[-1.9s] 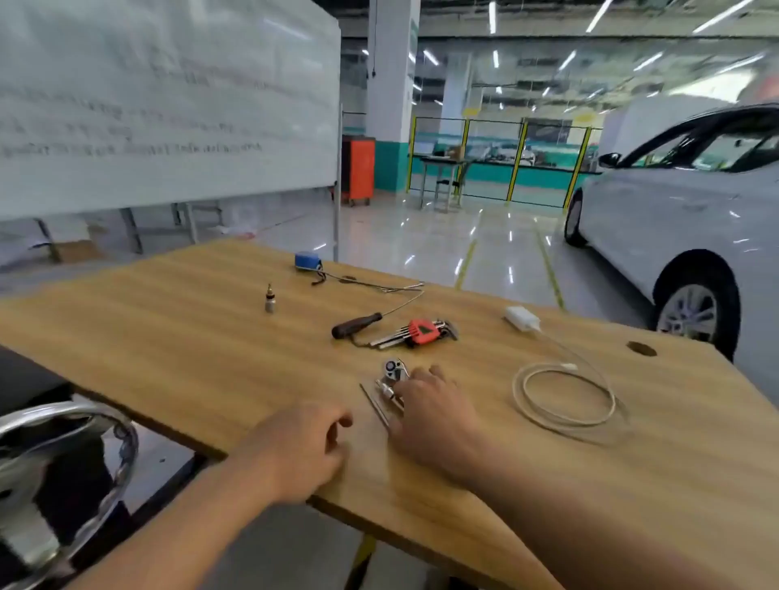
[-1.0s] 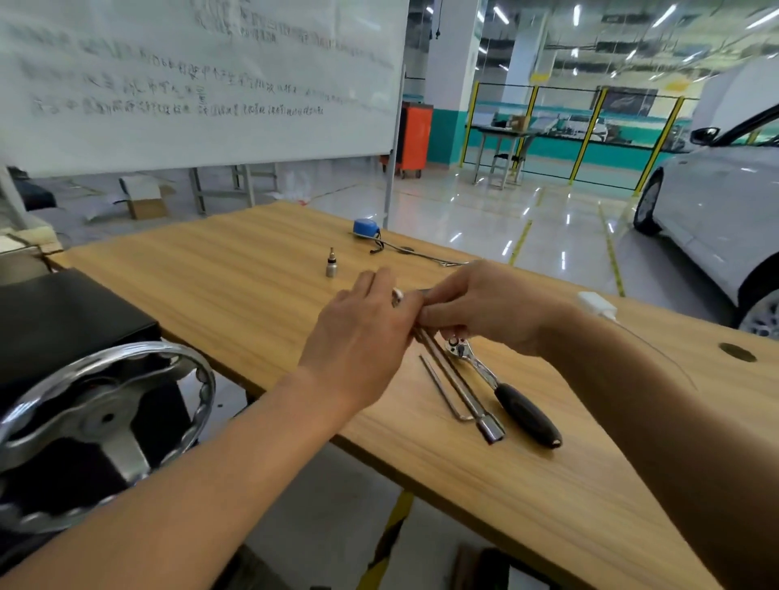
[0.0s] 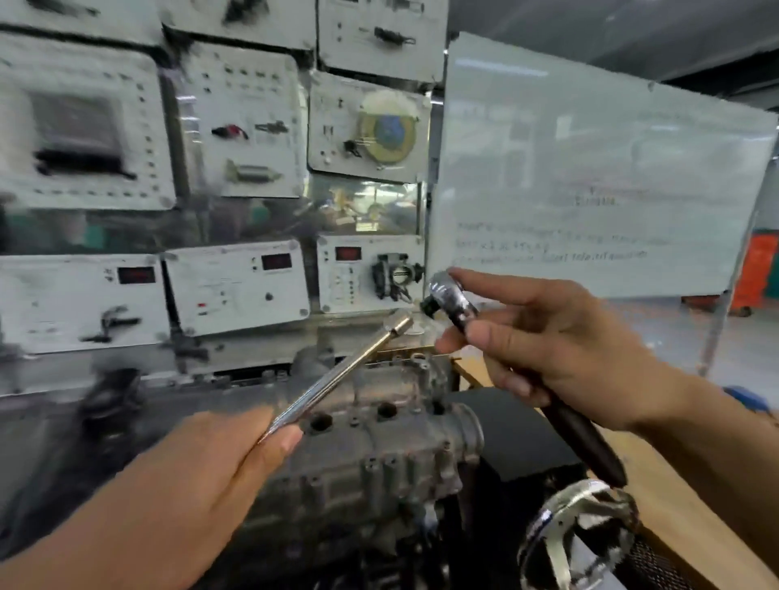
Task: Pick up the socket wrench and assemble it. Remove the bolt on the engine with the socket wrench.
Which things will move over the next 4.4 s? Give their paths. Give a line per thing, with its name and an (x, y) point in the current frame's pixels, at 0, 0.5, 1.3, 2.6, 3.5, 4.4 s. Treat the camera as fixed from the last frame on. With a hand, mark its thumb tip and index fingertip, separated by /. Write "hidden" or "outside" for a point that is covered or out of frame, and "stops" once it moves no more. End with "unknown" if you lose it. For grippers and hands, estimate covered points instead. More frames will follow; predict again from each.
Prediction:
chrome socket extension bar: (292, 411) (112, 455) (189, 345) (159, 361) (183, 368) (180, 364)
ratchet wrench with black handle: (529, 377) (376, 392) (335, 263) (269, 254) (229, 301) (255, 288)
left hand: (288, 437)/(259, 466) (66, 510)/(109, 511) (201, 281)/(207, 358) (157, 251)/(143, 302) (173, 260)/(174, 319) (170, 264)/(176, 314)
right hand: (476, 333)/(440, 271) (307, 353)/(271, 297) (272, 249)/(236, 214) (241, 237)/(305, 270) (212, 312)/(258, 326) (251, 282)/(307, 317)

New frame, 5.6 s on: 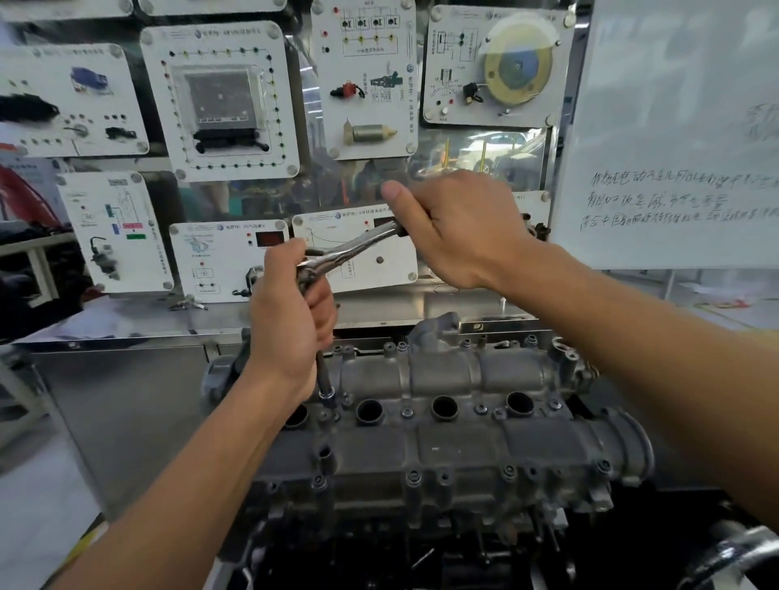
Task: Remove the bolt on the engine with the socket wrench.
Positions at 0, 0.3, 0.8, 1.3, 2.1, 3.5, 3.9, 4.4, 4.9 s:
chrome socket extension bar: (316, 346) (323, 346) (332, 347) (331, 347) (325, 327) (408, 317) (413, 318) (401, 320) (407, 336)
ratchet wrench with black handle: (389, 230) (437, 311) (386, 273) (402, 256) (422, 236) (517, 228) (522, 236) (493, 228) hidden
left hand: (303, 244)/(310, 302) (345, 242)/(358, 304) (340, 245)/(349, 290) (339, 233)/(344, 291) (321, 305)/(327, 340) (406, 293)/(410, 337) (409, 297)/(414, 340) (403, 296)/(400, 338) (409, 283)/(422, 324)
right hand: (388, 183)/(426, 238) (398, 309)/(458, 341) (361, 271)/(407, 282) (337, 256)/(382, 260) (300, 253)/(305, 239) (386, 248)/(393, 237) (391, 252)/(407, 248) (369, 261)/(396, 260) (389, 246)/(397, 240)

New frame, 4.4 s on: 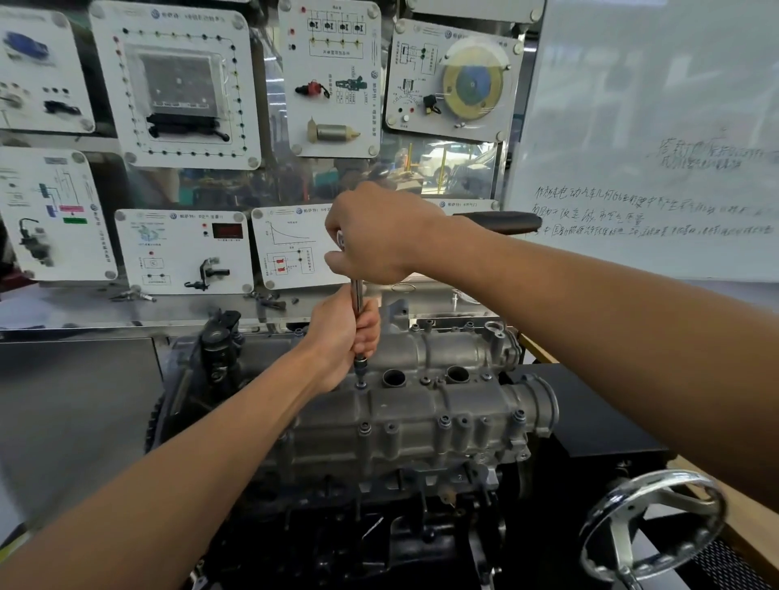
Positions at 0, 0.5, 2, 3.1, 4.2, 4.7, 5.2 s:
chrome socket extension bar: (358, 308) (363, 322) (401, 285) (427, 305) (432, 312) (431, 309) (477, 288)
ratchet wrench with black handle: (441, 228) hidden (468, 184) (531, 230) (478, 218) (511, 224) (581, 190)
left hand: (360, 287)/(357, 323) (366, 274)/(377, 311) (421, 280)/(425, 290) (448, 297)/(449, 306) (448, 308)/(452, 320) (453, 306)/(449, 316) (486, 292)/(494, 282)
right hand: (330, 252)/(355, 252) (349, 240)/(356, 234) (361, 205)/(367, 200) (419, 227)/(422, 216) (403, 240)/(430, 254) (398, 247)/(427, 242) (456, 201)/(478, 192)

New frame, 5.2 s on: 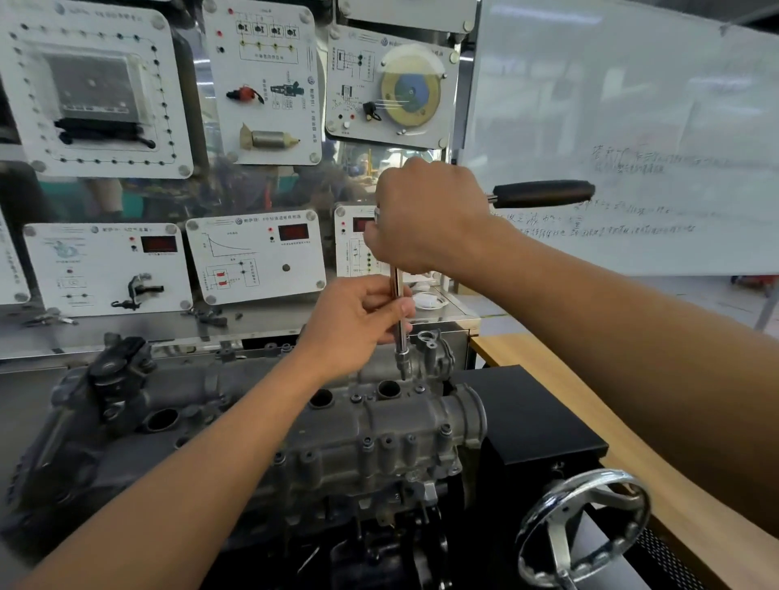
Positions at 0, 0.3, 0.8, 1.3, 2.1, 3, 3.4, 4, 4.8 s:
chrome socket extension bar: (398, 300) (421, 313) (422, 317) (421, 316) (436, 316) (427, 333) (423, 322) (426, 323) outside
ratchet wrench with black handle: (489, 198) (520, 227) (521, 246) (504, 230) (543, 258) (525, 247) (449, 224) (451, 223) outside
left hand: (407, 303)/(414, 294) (432, 312)/(439, 303) (431, 322)/(440, 318) (431, 319)/(436, 315) (453, 317)/(452, 322) (447, 313)/(435, 317) (435, 317)/(437, 322) (439, 320)/(436, 325) outside
right hand: (368, 211)/(388, 201) (407, 228)/(419, 222) (415, 244)/(426, 244) (382, 251)/(422, 246) (429, 251)/(444, 249) (398, 245)/(433, 248) (387, 237)/(418, 251) (393, 241)/(421, 256) outside

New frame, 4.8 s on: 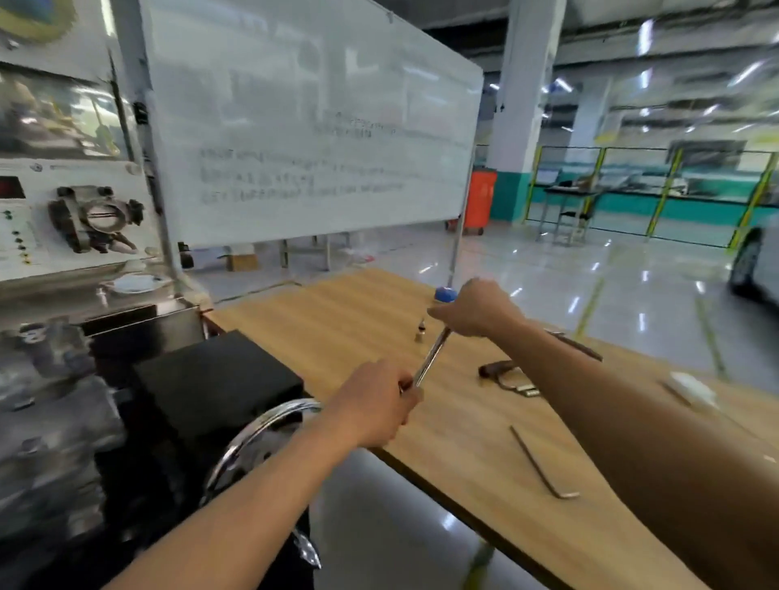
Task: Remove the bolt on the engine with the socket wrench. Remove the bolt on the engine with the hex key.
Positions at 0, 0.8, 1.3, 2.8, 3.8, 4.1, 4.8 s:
chrome socket extension bar: (427, 364) (471, 421) (456, 437) hidden hidden hidden hidden
ratchet wrench with black handle: (523, 328) (550, 418) hidden hidden hidden hidden hidden
L-shaped metal hex key: (538, 467) (538, 467) (458, 441) outside outside outside outside
left hand: (422, 384)/(415, 407) (466, 427)/(458, 441) (279, 427)/(276, 410) outside outside outside outside
right hand: (430, 307)/(461, 313) (526, 441)/(552, 442) (442, 452)/(465, 442) outside outside outside unknown

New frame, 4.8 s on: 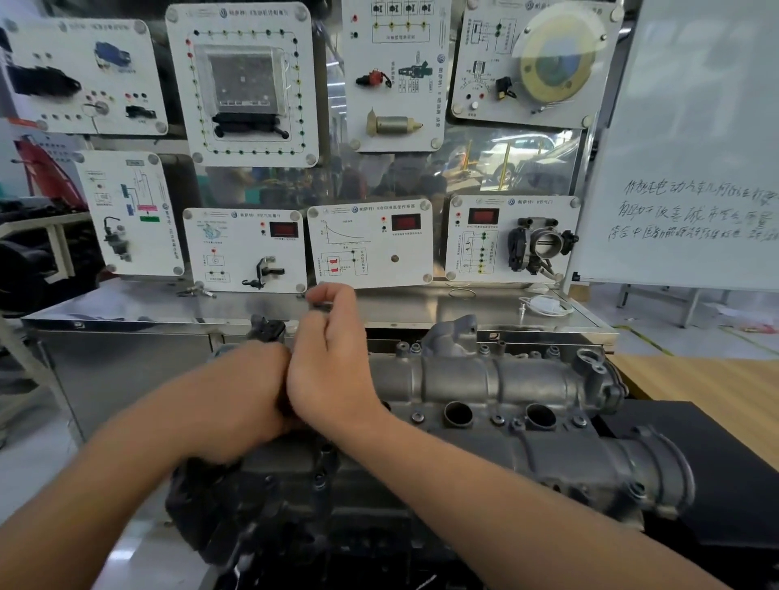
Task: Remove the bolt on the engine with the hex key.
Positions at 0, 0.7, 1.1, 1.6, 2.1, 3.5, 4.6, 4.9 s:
L-shaped metal hex key: (321, 319) (331, 377) (327, 383) (333, 373) (334, 379) (316, 347) (436, 437) (438, 451)
left hand: (305, 411)/(304, 411) (306, 304)/(323, 281) (281, 322)/(321, 288) (307, 334)/(311, 270) (333, 360)/(346, 381) (327, 371)/(330, 395) (432, 467)/(455, 435) (428, 473)/(459, 452)
right hand: (312, 310)/(303, 297) (304, 317)/(301, 318) (297, 339)/(288, 328) (298, 320)/(312, 331) (285, 310)/(323, 339) (267, 318)/(316, 353) (431, 448)/(446, 476) (435, 458)/(446, 489)

